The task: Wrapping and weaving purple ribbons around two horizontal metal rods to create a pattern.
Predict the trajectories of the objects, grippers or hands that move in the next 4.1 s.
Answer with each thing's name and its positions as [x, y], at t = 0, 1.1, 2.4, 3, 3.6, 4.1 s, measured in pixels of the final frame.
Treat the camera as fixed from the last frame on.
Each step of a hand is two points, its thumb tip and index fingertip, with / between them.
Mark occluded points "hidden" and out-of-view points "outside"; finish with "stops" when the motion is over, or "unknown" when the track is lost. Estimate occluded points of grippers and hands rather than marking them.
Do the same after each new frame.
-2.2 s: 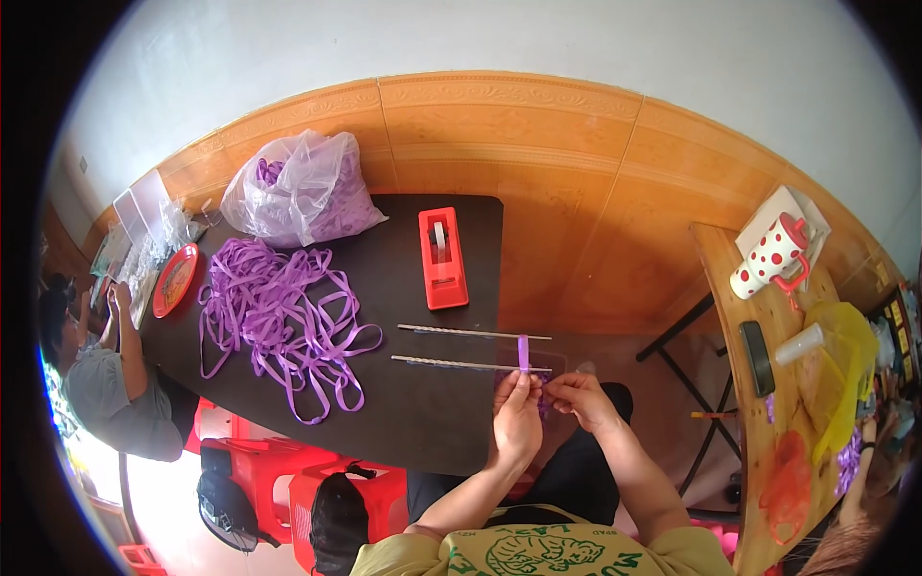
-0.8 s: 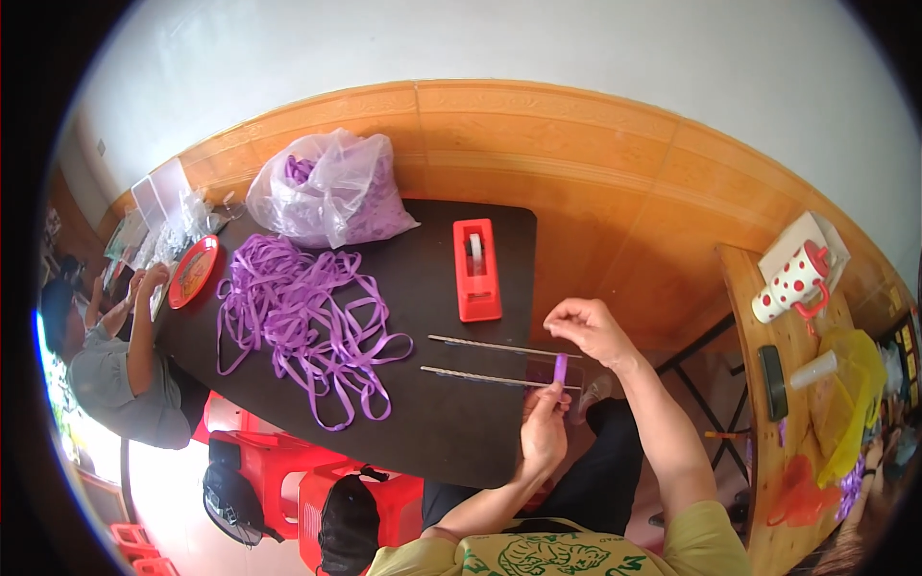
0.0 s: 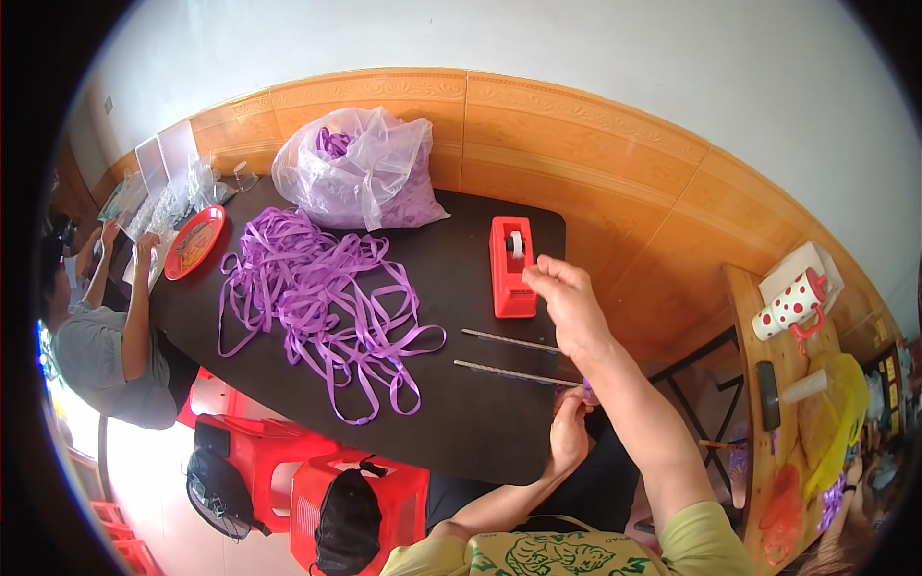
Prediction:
left hand: [578, 393]/[591, 390] [580, 395]/[596, 384] [573, 374]/[579, 374] stops
right hand: [529, 276]/[527, 281] [524, 307]/[530, 316] [591, 375]/[591, 376] [592, 374]/[599, 376] [613, 365]/[608, 374] [601, 374]/[599, 376]

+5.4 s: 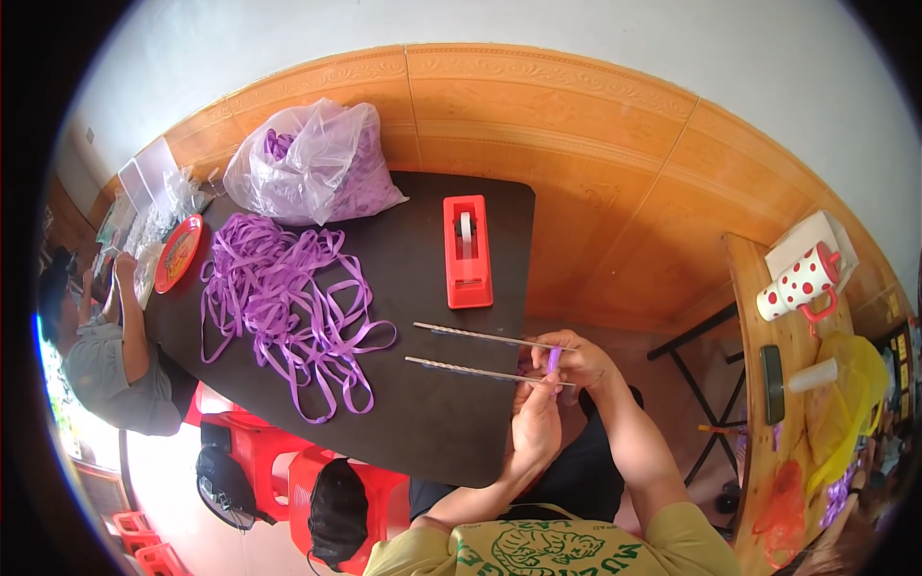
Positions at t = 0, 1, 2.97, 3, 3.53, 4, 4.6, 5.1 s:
purple ribbon: [555, 361] [556, 366] [556, 361] [557, 361] [557, 360] [572, 367] hidden hidden
left hand: [550, 379]/[550, 377] [555, 376]/[556, 368] [551, 378]/[555, 374] [550, 378]/[554, 375] [553, 379]/[557, 383] [563, 374]/[569, 372] [511, 504]/[517, 501] [361, 371]/[363, 374]
right hand: [546, 362]/[536, 360] [562, 361]/[551, 358] [571, 368]/[566, 364] [573, 367]/[569, 362] [576, 353]/[572, 320] [563, 346]/[564, 344] [602, 334]/[601, 332] [521, 409]/[516, 404]

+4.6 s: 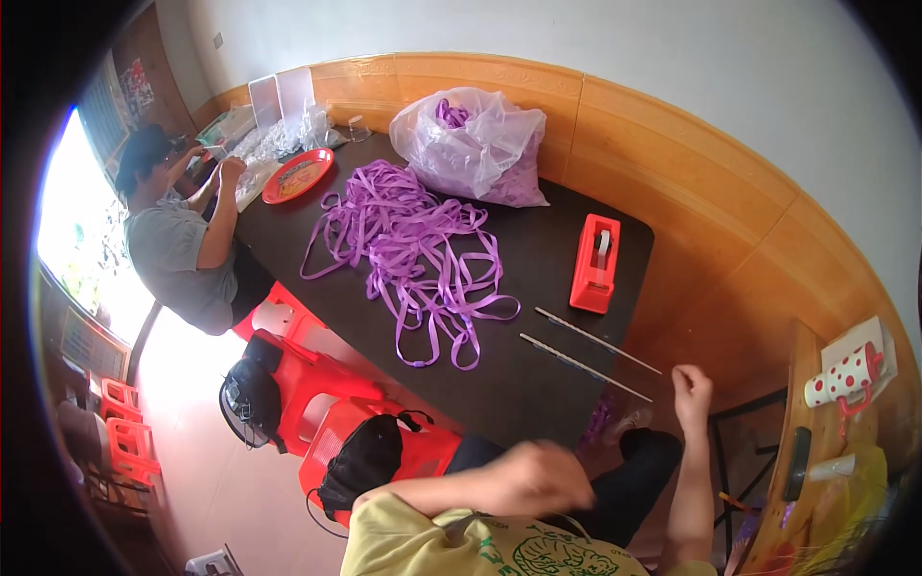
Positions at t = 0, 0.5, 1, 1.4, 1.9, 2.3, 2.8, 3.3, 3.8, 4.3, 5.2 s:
purple ribbon: hidden [470, 338] [616, 439] [666, 446] [655, 402] [640, 378] [635, 376] [628, 382] [616, 394] [599, 411] [600, 417]
left hand: [572, 485]/[579, 483] [480, 330]/[480, 333] [609, 430]/[615, 424] [645, 447]/[662, 440] [641, 405]/[654, 405] [634, 396]/[638, 390] [631, 388]/[633, 381] [623, 394]/[626, 383] [624, 398]/[623, 397] [622, 397]/[622, 396] [585, 456]/[586, 460]
right hand: [676, 373]/[675, 371] [614, 400]/[613, 393] [621, 458]/[628, 405] [683, 440]/[684, 436] [669, 392]/[661, 392] [652, 367]/[645, 366] [639, 367]/[637, 363] [621, 394]/[617, 390] [585, 441]/[582, 437] [560, 463]/[554, 464] [591, 481]/[595, 470]

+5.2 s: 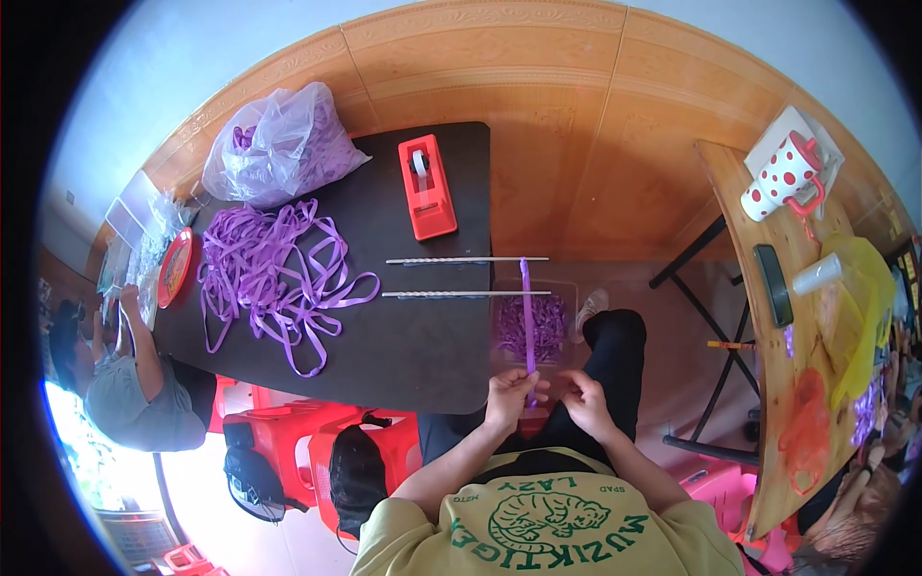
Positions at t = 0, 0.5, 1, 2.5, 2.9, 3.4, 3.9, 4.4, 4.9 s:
purple ribbon: [529, 328] [525, 338] [525, 343] [541, 360] [543, 360] [539, 353] [530, 351] [532, 351] [530, 344]
left hand: [536, 374]/[540, 377] [528, 411]/[533, 415] [520, 420]/[527, 418] [523, 386]/[546, 365] [527, 372]/[543, 353] [520, 431]/[535, 417] [525, 458]/[531, 448] [522, 455]/[530, 445] [521, 447]/[533, 439]
right hand: [561, 394]/[558, 381] [550, 429]/[548, 420] [539, 451]/[530, 437] [555, 466]/[546, 462] [560, 469]/[551, 463] [561, 462]/[545, 446] [549, 442]/[533, 423] [543, 416]/[530, 425] [524, 328]/[522, 338]

